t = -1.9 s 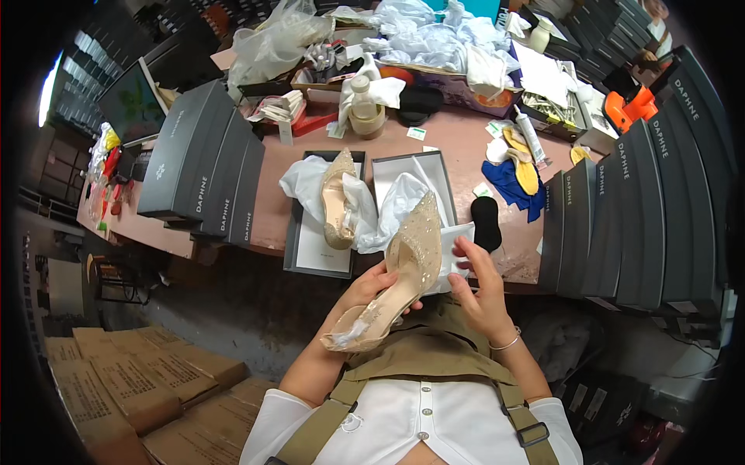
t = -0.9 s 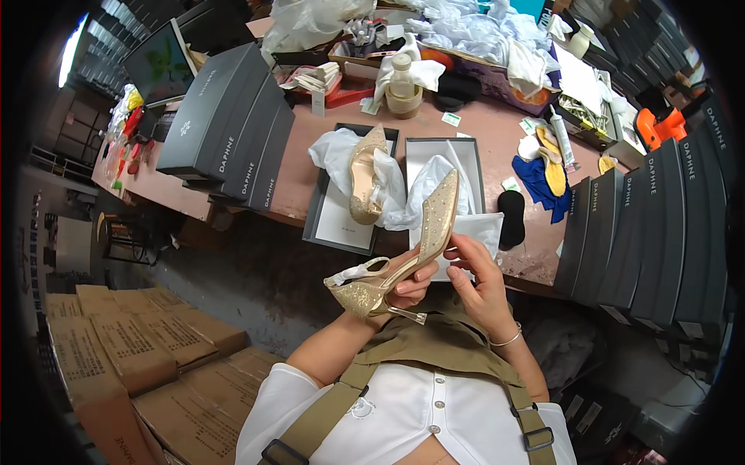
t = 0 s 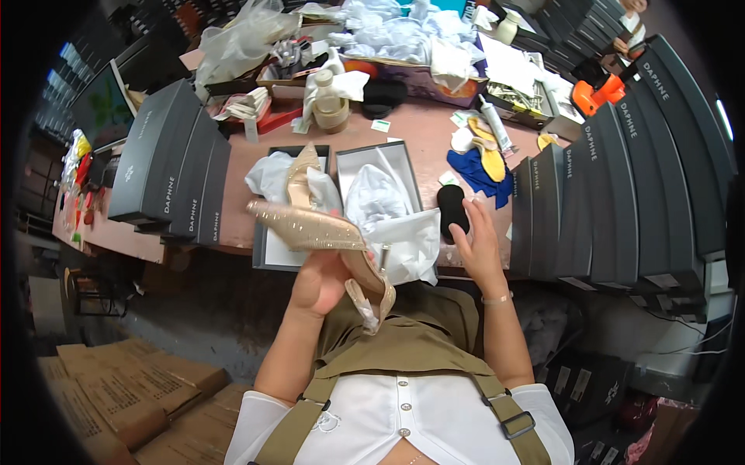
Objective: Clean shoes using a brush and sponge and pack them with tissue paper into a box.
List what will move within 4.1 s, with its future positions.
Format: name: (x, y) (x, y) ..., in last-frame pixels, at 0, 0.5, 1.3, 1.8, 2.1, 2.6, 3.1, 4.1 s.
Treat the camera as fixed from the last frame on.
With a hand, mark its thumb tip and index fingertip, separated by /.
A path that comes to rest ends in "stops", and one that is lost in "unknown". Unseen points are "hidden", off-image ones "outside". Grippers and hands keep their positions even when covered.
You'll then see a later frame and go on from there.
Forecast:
gold glitter high-heeled shoe: (332, 242) (305, 236) (303, 246) (350, 250) (392, 236) (401, 229) (405, 238) (378, 179)
gold glitter high-heeled shoe: (303, 178) (303, 178) (303, 178) (303, 178) (303, 178) (292, 202) (350, 247) (327, 226)
black oval brush: (453, 212) (437, 236) (473, 197) (463, 222) stops
white tissue paper sheet: (271, 177) (271, 177) (271, 177) (271, 177) (271, 177) (334, 204) (302, 221) (302, 221)
left hand: (330, 238)/(340, 209) (280, 212)/(304, 186) (296, 234)/(351, 211) (362, 247)/(382, 223) (291, 199)/(285, 196) (283, 212)/(299, 217) (353, 267)/(373, 300) (317, 250)/(344, 265)
right hand: (455, 226)/(467, 202) (449, 256)/(449, 221) (481, 209)/(482, 192) (371, 306)/(360, 294) (415, 270)/(412, 267) (419, 271)/(416, 260) (421, 282)/(407, 258) (366, 252)/(379, 180)

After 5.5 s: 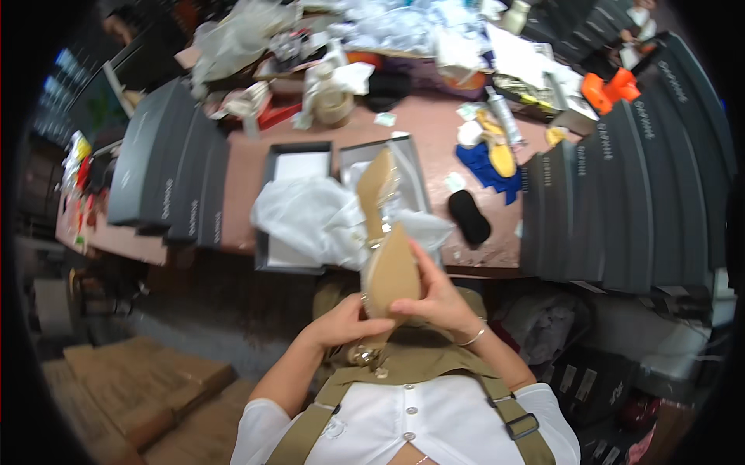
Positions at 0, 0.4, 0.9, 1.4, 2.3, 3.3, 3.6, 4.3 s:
gold glitter high-heeled shoe: (387, 291) (381, 249) (366, 216) (345, 217) (321, 223) (385, 322) (384, 325) (377, 305)
cream and yellow sponge pad: (501, 157) (495, 139) (425, 95) (320, 70) (343, 86) (378, 295) (372, 279) (394, 334)
left hand: (390, 327)/(396, 301) (374, 266)/(409, 272) (369, 233)/(394, 249) (356, 233)/(376, 242) (344, 251)/(357, 253) (400, 351)/(406, 341) (398, 353)/(403, 345) (388, 344)/(394, 337)
right hand: (391, 309)/(403, 239) (484, 142)/(500, 125) (428, 74)/(413, 77) (335, 84)/(318, 65) (341, 77)/(341, 65) (393, 302)/(385, 292) (387, 285)/(389, 279) (405, 334)/(397, 329)

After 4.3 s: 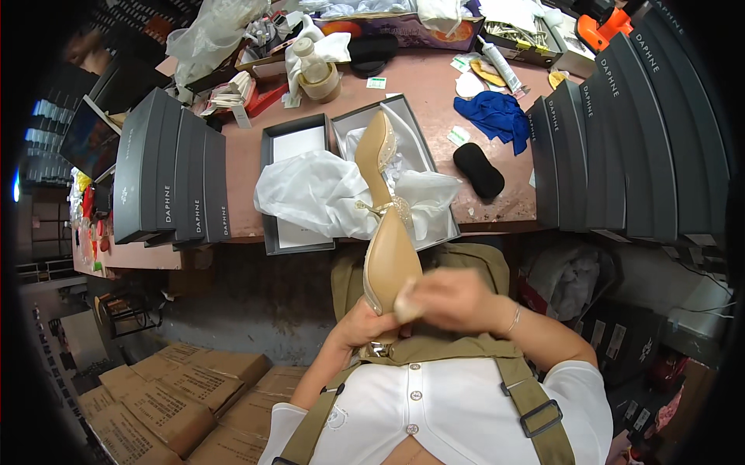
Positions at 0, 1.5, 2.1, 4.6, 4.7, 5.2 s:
gold glitter high-heeled shoe: (376, 163) (381, 174) (390, 260) (383, 161) stops
gold glitter high-heeled shoe: (390, 273) (271, 170) stops
cream and yellow sponge pad: (407, 302) (439, 224) (383, 230) (439, 68) stops
translucent white wrapping sheet: hidden hidden (380, 148) (399, 212) (397, 212) (365, 229)
crumpled bluish-white wrapping sheet: hidden hidden hidden (320, 256) (319, 256) (294, 259)
left hand: (406, 313)/(412, 305) (354, 191)/(368, 181) (416, 287)/(415, 277) (317, 206)/(321, 196) (315, 208)/(321, 201) (284, 189)/(321, 185)
right hand: (421, 301)/(411, 297) (403, 222)/(399, 222) (403, 245)/(398, 235) (486, 197)/(482, 184) (496, 194)/(492, 183) (396, 211)/(394, 191)

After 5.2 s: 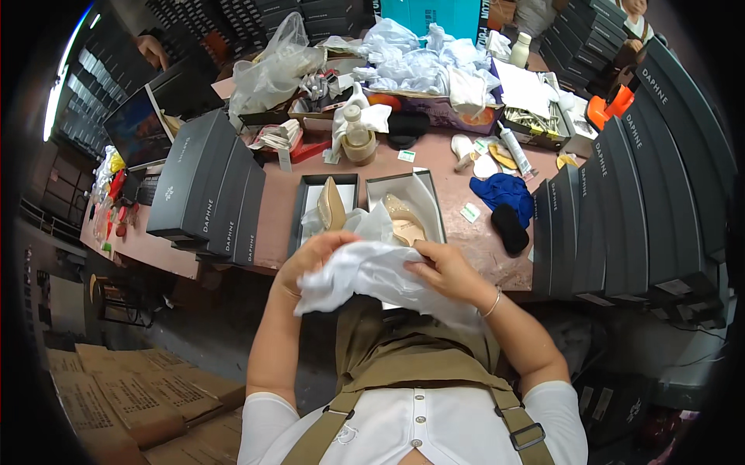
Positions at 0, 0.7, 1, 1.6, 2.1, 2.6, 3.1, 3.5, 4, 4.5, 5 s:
translucent white wrapping sheet: (384, 277) (404, 265) (335, 250) (372, 253) (391, 269) (420, 282) (413, 281) (413, 287) (411, 294) (417, 311) (406, 293)
crumpled bluish-white wrapping sheet: (322, 288) (456, 270) (514, 190) (529, 200) stops
left hand: (326, 230)/(354, 235) (337, 258)/(341, 245) (313, 246)/(316, 239) (327, 223)/(324, 212) (295, 237)/(294, 228) (393, 263)/(396, 250) (388, 260)/(384, 260) (390, 261)/(382, 259) (398, 266)/(389, 263) (409, 293)/(404, 276) (329, 278)/(334, 269)
right hand: (411, 267)/(411, 251) (489, 223)/(476, 235) (510, 189)/(522, 178) (423, 269)/(424, 260) (479, 281)/(488, 278) (474, 274)/(472, 269) (504, 269)/(501, 259) (502, 274)/(504, 261) (456, 296)/(454, 287) (446, 289)/(448, 277) (520, 283)/(519, 273)

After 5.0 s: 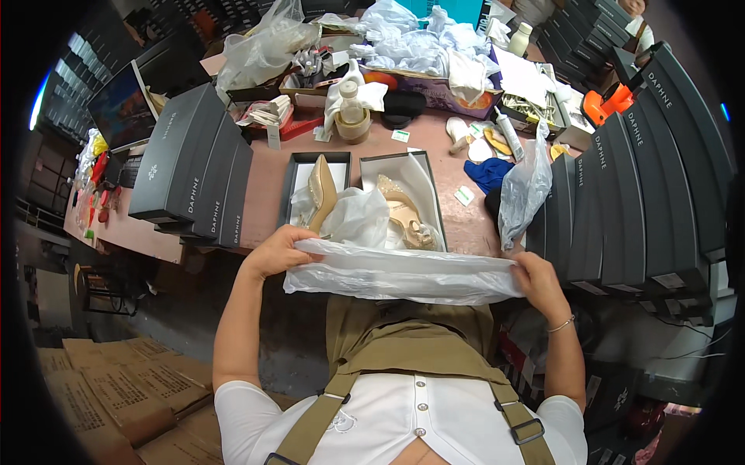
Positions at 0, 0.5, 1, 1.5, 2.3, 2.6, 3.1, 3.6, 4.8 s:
gold glitter high-heeled shoe: (321, 195) (321, 195) (320, 202) (320, 221) (323, 213) (354, 281) (424, 361) (424, 361) (416, 328)
translucent white wrapping sheet: (402, 276) (370, 273) (437, 219) (483, 234) (435, 148) (390, 179) (383, 256) (425, 266) (411, 266)
left hand: (320, 260)/(325, 250) (301, 241)/(305, 237) (313, 203)/(318, 203) (319, 225)/(316, 222) (325, 217)/(331, 213) (335, 286)/(365, 261) (422, 302)/(431, 311) (409, 294)/(437, 284) (423, 313)/(426, 299)
right hand: (516, 267)/(515, 257) (416, 264)/(417, 255) (468, 237)/(468, 231) (482, 246)/(472, 235) (482, 203)/(464, 177) (449, 209)/(423, 183) (447, 303)/(435, 276) (447, 322)/(423, 307) (475, 298)/(468, 287)

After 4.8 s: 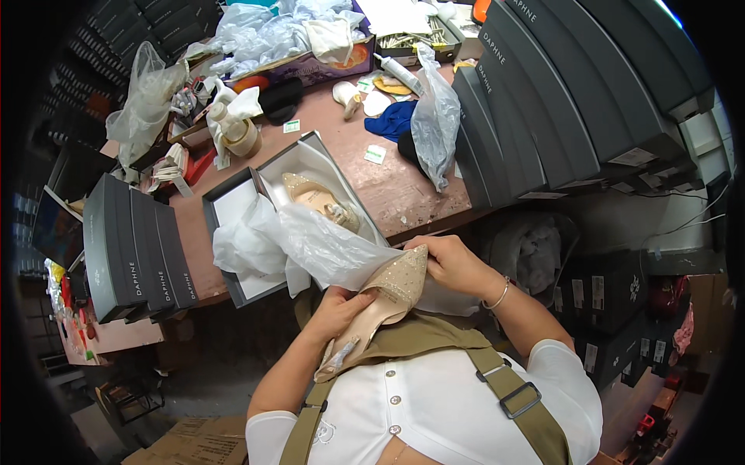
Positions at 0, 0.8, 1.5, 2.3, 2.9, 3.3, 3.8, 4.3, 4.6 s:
gold glitter high-heeled shoe: (378, 308) (372, 301) (367, 305) (360, 304) (339, 301) (334, 273) (342, 283) stops
translucent white wrapping sheet: (338, 253) (340, 257) (323, 271) (356, 267) (347, 261) (329, 259) (332, 266) (327, 261) (320, 247)
left hand: (374, 292)/(375, 275) (364, 290)/(362, 265) (342, 299)/(341, 276) (333, 270)/(336, 245) (332, 267)/(321, 236) (316, 258)/(292, 233) (330, 263)/(306, 230) (325, 265)/(303, 233) (328, 265)/(298, 231)
right hand: (417, 257)/(405, 249) (410, 240)/(400, 230) (411, 246)/(396, 241) (377, 284)/(371, 278) (377, 231)/(363, 205) (323, 233)/(328, 229) (361, 307)/(339, 284) (355, 290)/(344, 275) (338, 254)/(327, 221)

